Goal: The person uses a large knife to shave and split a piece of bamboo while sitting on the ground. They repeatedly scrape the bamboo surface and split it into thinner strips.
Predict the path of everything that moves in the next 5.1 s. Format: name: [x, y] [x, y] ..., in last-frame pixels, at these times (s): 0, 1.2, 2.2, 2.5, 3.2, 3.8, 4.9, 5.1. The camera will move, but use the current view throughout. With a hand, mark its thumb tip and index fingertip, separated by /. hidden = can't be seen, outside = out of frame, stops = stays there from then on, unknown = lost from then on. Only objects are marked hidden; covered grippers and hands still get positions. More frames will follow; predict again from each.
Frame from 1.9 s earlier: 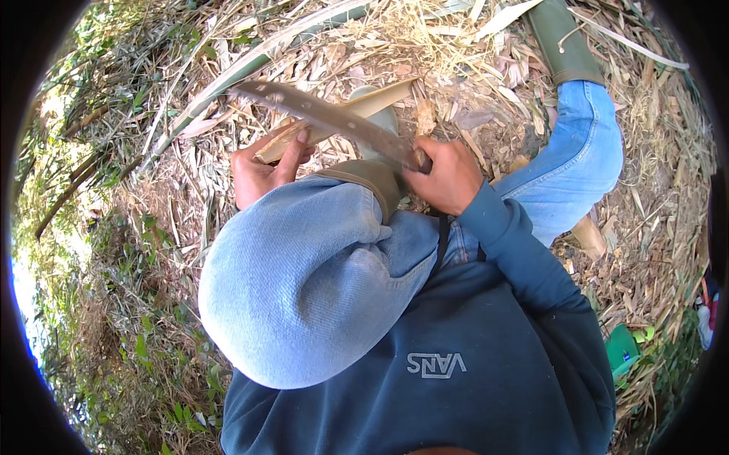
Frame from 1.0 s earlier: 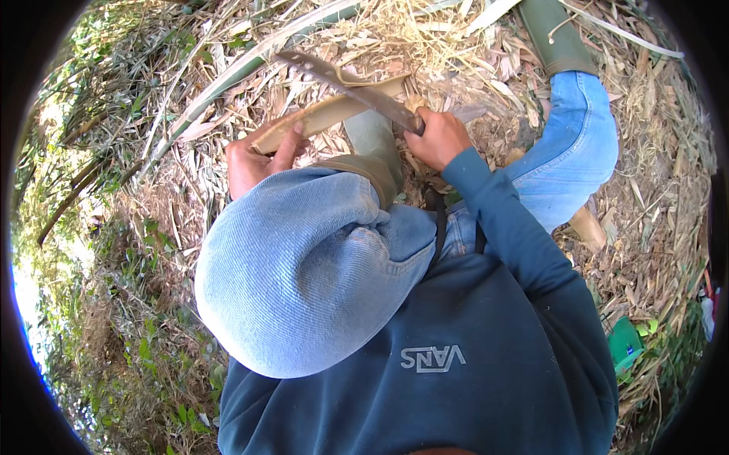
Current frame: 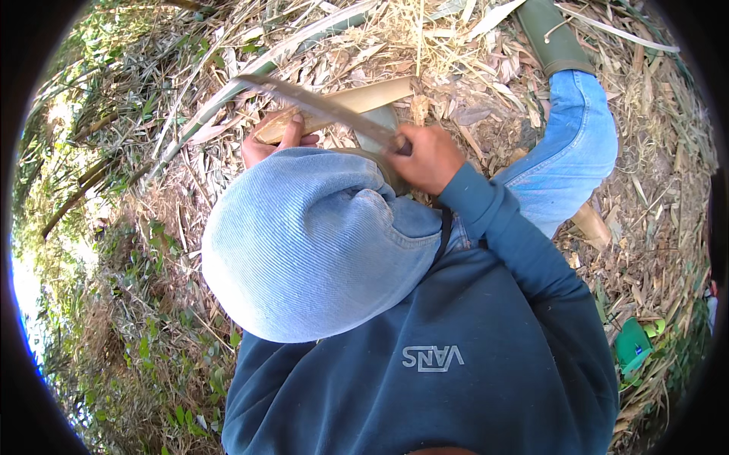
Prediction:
large knife: [330, 110] [401, 90] [365, 86] [388, 80] [435, 78] [388, 87] [397, 85] [430, 93]
short flat bamboo piece: [334, 107] [335, 105] [341, 100] [346, 100] [348, 95] [348, 99] [350, 98] [355, 95]
left hand: [300, 114]/[295, 115] [298, 111]/[290, 114] [300, 110]/[298, 110] [301, 110]/[299, 109] [305, 108]/[301, 117] [311, 106]/[306, 110] [315, 102]/[311, 105] [316, 105]/[314, 101]
right hand: [393, 150]/[404, 143] [440, 133]/[448, 132] [409, 135]/[418, 134] [424, 129]/[431, 129] [451, 119]/[458, 120] [431, 129]/[439, 128] [434, 129]/[445, 130] [442, 124]/[451, 124]

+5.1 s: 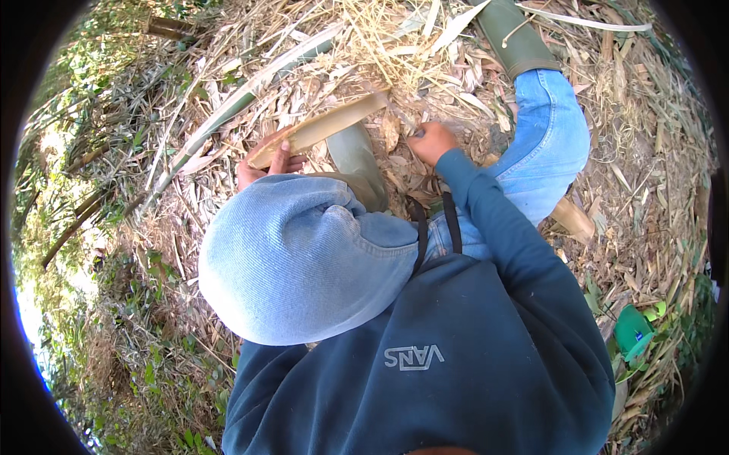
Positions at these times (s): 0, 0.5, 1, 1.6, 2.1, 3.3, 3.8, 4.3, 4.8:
large knife: [395, 111] [409, 90] [359, 107] [409, 98] [346, 110] [402, 87] [404, 88] stops
short flat bamboo piece: [320, 125] [322, 126] [323, 131] [323, 130] [319, 125] [308, 107] [322, 78] [323, 84] [311, 61]
left hand: [285, 139]/[284, 134] [285, 141]/[284, 131] [292, 148]/[291, 133] [289, 145]/[287, 135] [280, 134]/[269, 140] [259, 131]/[257, 132] [313, 100]/[316, 102] [331, 79]/[335, 95] [334, 77]/[335, 79]
right hand: [409, 140]/[419, 138] [415, 131]/[422, 131] [401, 148]/[409, 145] [417, 134]/[428, 136] [384, 155]/[394, 152] [418, 122]/[430, 131] [421, 125]/[430, 129] [429, 132]/[439, 138] [427, 134]/[439, 136]

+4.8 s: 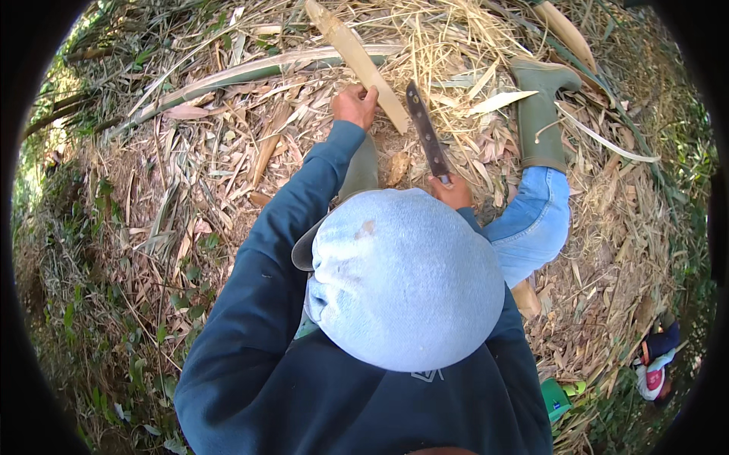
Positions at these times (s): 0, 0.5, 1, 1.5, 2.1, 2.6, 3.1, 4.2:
large knife: [426, 133] [420, 126] [424, 108] [417, 93] [420, 94] [422, 95] [358, 127] [422, 118]
short flat bamboo piece: [359, 63] [324, 66] [355, 114] [346, 129] [338, 135] [330, 142] [344, 126] [353, 122]
left hand: [373, 89]/[371, 90] [347, 88]/[351, 86] [366, 118]/[368, 111] [358, 146]/[356, 145] [342, 156]/[343, 144] [315, 156]/[316, 137] [305, 153]/[299, 142] [316, 143]/[324, 155]
right hand: [430, 178]/[438, 183] [436, 185]/[445, 186] [467, 189]/[473, 190] [449, 179]/[455, 181] [442, 176]/[450, 180] [435, 185]/[443, 189] [395, 196]/[406, 190] [426, 160]/[433, 159]

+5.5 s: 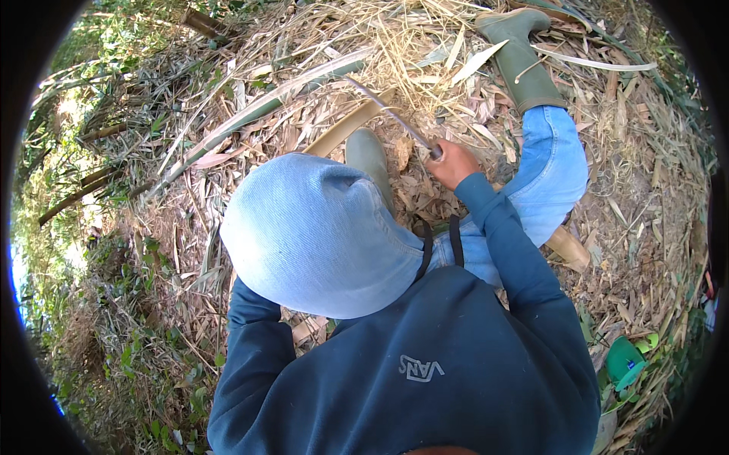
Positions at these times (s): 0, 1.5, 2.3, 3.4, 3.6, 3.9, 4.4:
large knife: [394, 117] [414, 114] [333, 114] [397, 123] [360, 125] [363, 110] [365, 120]
short flat bamboo piece: [344, 129] [333, 86] [334, 123] [338, 132] stops
left hand: [306, 152]/[307, 156] [306, 77]/[298, 82] [315, 135]/[314, 125] [313, 146]/[314, 133] [308, 145]/[310, 133] stops
right hand: [428, 163]/[436, 160] [443, 156]/[451, 150] [375, 160]/[388, 156] [417, 166]/[426, 169] [400, 168]/[412, 169] [398, 152]/[409, 155] [407, 156]/[416, 159]

